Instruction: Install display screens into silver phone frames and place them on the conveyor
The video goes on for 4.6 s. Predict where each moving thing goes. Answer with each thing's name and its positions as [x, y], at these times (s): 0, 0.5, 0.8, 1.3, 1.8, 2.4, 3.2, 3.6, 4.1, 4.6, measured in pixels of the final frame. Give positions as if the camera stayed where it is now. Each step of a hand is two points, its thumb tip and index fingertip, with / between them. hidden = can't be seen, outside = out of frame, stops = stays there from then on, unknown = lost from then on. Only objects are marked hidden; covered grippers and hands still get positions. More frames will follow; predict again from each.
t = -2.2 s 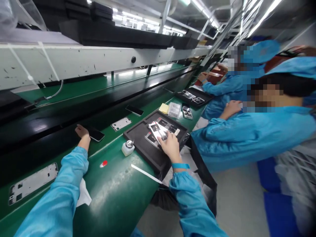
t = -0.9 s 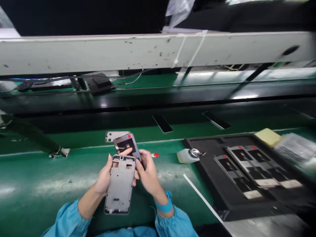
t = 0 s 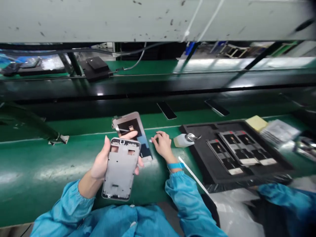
silver phone frame: [121, 169] [123, 173] [105, 170] [103, 143] [106, 139] [101, 137] [107, 143] [118, 158] [118, 157] [118, 143]
display screen: [132, 135] [132, 127] [159, 140] [172, 144] [164, 150] [132, 153] [113, 136] [118, 158] [119, 157] [118, 143]
left hand: [107, 132]/[135, 130] [101, 132]/[142, 130] [81, 131]/[127, 123] [74, 115]/[102, 102] [77, 112]/[103, 100] [78, 108]/[96, 98] [102, 124]/[106, 116] [100, 127]/[126, 130] [94, 124]/[115, 125] [100, 111]/[109, 113]

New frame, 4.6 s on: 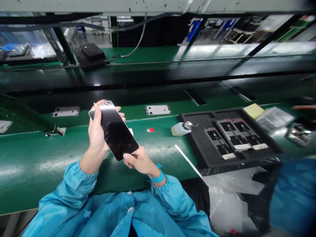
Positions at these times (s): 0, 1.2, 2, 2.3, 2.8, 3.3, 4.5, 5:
silver phone frame: [114, 131] [144, 102] [150, 96] stops
display screen: [114, 131] [144, 102] [150, 96] stops
silver phone frame: [158, 109] [158, 109] [120, 105] [126, 140] [148, 128] [137, 118] [131, 148] [126, 135]
display screen: [219, 143] [219, 133] [229, 128] [203, 128] [152, 102] [129, 90] [160, 116] [136, 134]
left hand: [94, 99]/[104, 102] [152, 87]/[147, 82] [111, 83]/[125, 86] [123, 106]/[152, 113] [139, 133]/[153, 114] [124, 112]/[138, 101] [84, 101]/[135, 109] [73, 100]/[102, 92]
right hand: [124, 153]/[130, 164] [214, 142]/[213, 140] [219, 129]/[225, 137] [209, 127]/[194, 138] [163, 110]/[165, 101] [162, 114]/[160, 120] [178, 132]/[151, 125] [143, 168]/[140, 136]

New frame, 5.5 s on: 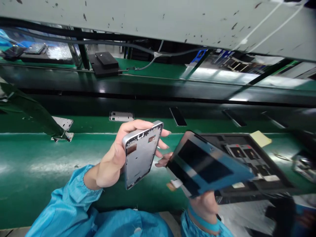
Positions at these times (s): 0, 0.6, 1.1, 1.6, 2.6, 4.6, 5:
silver phone frame: [142, 154] [160, 170] [165, 149] [165, 147] [157, 176] [143, 136] [140, 135]
display screen: [205, 165] [190, 132] [176, 116] [174, 116] [185, 136] [145, 130] [142, 134]
left hand: [121, 141]/[153, 128] [141, 136]/[176, 133] [166, 176]/[175, 127] [170, 177]/[173, 126] [131, 134]/[175, 133] [141, 121]/[138, 109] [135, 118]/[148, 109]
right hand: [202, 189]/[172, 155] [191, 145]/[182, 143] [167, 164]/[166, 166] [169, 161]/[164, 169] [193, 163]/[153, 156] [143, 161]/[146, 127] [133, 158]/[141, 134]

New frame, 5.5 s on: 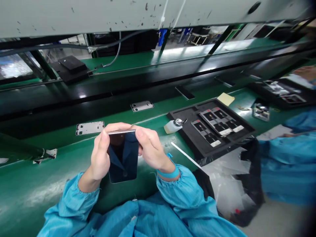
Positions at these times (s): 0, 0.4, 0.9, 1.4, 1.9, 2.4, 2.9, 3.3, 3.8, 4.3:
silver phone frame: [122, 156] [118, 146] [102, 136] [114, 126] [145, 105] [144, 107] [150, 102] stops
display screen: [122, 156] [118, 146] [102, 136] [114, 126] [145, 105] [144, 107] [150, 102] stops
silver phone frame: [142, 106] [142, 106] [142, 106] [142, 106] [142, 106] [142, 106] [179, 85] [126, 126] [133, 164] [149, 147]
display screen: [205, 132] [205, 132] [205, 132] [205, 132] [205, 132] [199, 127] [208, 124] [221, 120] [141, 116] [154, 126]
left hand: [101, 129]/[128, 127] [94, 117]/[115, 116] [78, 108]/[92, 106] [77, 113]/[98, 106] [125, 86]/[133, 91] [145, 98]/[136, 92] [156, 95]/[146, 84] [103, 103]/[121, 98] [130, 131]/[145, 120] [149, 150]/[153, 127]
right hand: [136, 126]/[132, 146] [134, 129]/[128, 143] [123, 152]/[131, 165] [122, 152]/[121, 161] [187, 138]/[177, 146] [201, 134]/[206, 130] unknown

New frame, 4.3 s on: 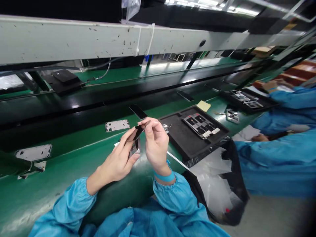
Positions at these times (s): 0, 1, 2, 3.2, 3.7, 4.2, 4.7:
silver phone frame: [134, 149] [115, 165] [110, 159] [91, 137] [99, 142] [91, 142] [98, 147]
display screen: [140, 131] [108, 121] [159, 135] [117, 144] [97, 136] [87, 137] [90, 149]
left hand: [137, 154]/[140, 132] [86, 130]/[120, 122] [71, 128]/[100, 117] [67, 129]/[76, 115] [93, 133]/[93, 119] [90, 138]/[89, 120] [74, 127]/[102, 121]
right hand: [147, 124]/[145, 131] [132, 130]/[122, 149] [155, 166]/[148, 137] [125, 174]/[119, 140] [109, 164]/[109, 131] [102, 162]/[102, 133] [111, 153]/[110, 130]

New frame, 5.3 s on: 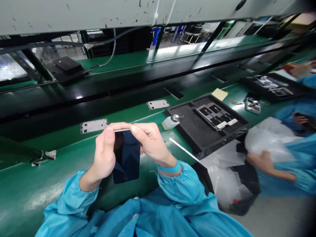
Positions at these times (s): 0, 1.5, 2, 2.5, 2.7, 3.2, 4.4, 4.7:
silver phone frame: [126, 155] [117, 121] [167, 93] [168, 88] [169, 86] stops
display screen: [126, 155] [117, 121] [167, 93] [168, 88] [169, 86] stops
silver phone frame: [158, 104] [158, 104] [158, 104] [158, 104] [158, 104] [210, 66] [130, 91] [124, 121]
display screen: [211, 117] [211, 117] [211, 117] [207, 111] [206, 113] [201, 116] [189, 118] [204, 118]
stack of display screens: hidden hidden hidden [206, 114] [205, 115] [203, 119] [190, 124] [189, 123]
left hand: [110, 126]/[132, 127] [74, 109]/[95, 103] [126, 80]/[137, 84] [153, 83]/[148, 80] [159, 89]/[152, 84] [175, 89]/[172, 85] [138, 92]/[123, 84] [119, 93]/[126, 96]
right hand: [128, 124]/[139, 144] [123, 146]/[118, 157] [189, 129]/[164, 136] [206, 118]/[214, 114] [205, 120]/[214, 118] [200, 124]/[208, 120] [183, 123]/[193, 120] [198, 112]/[210, 117]

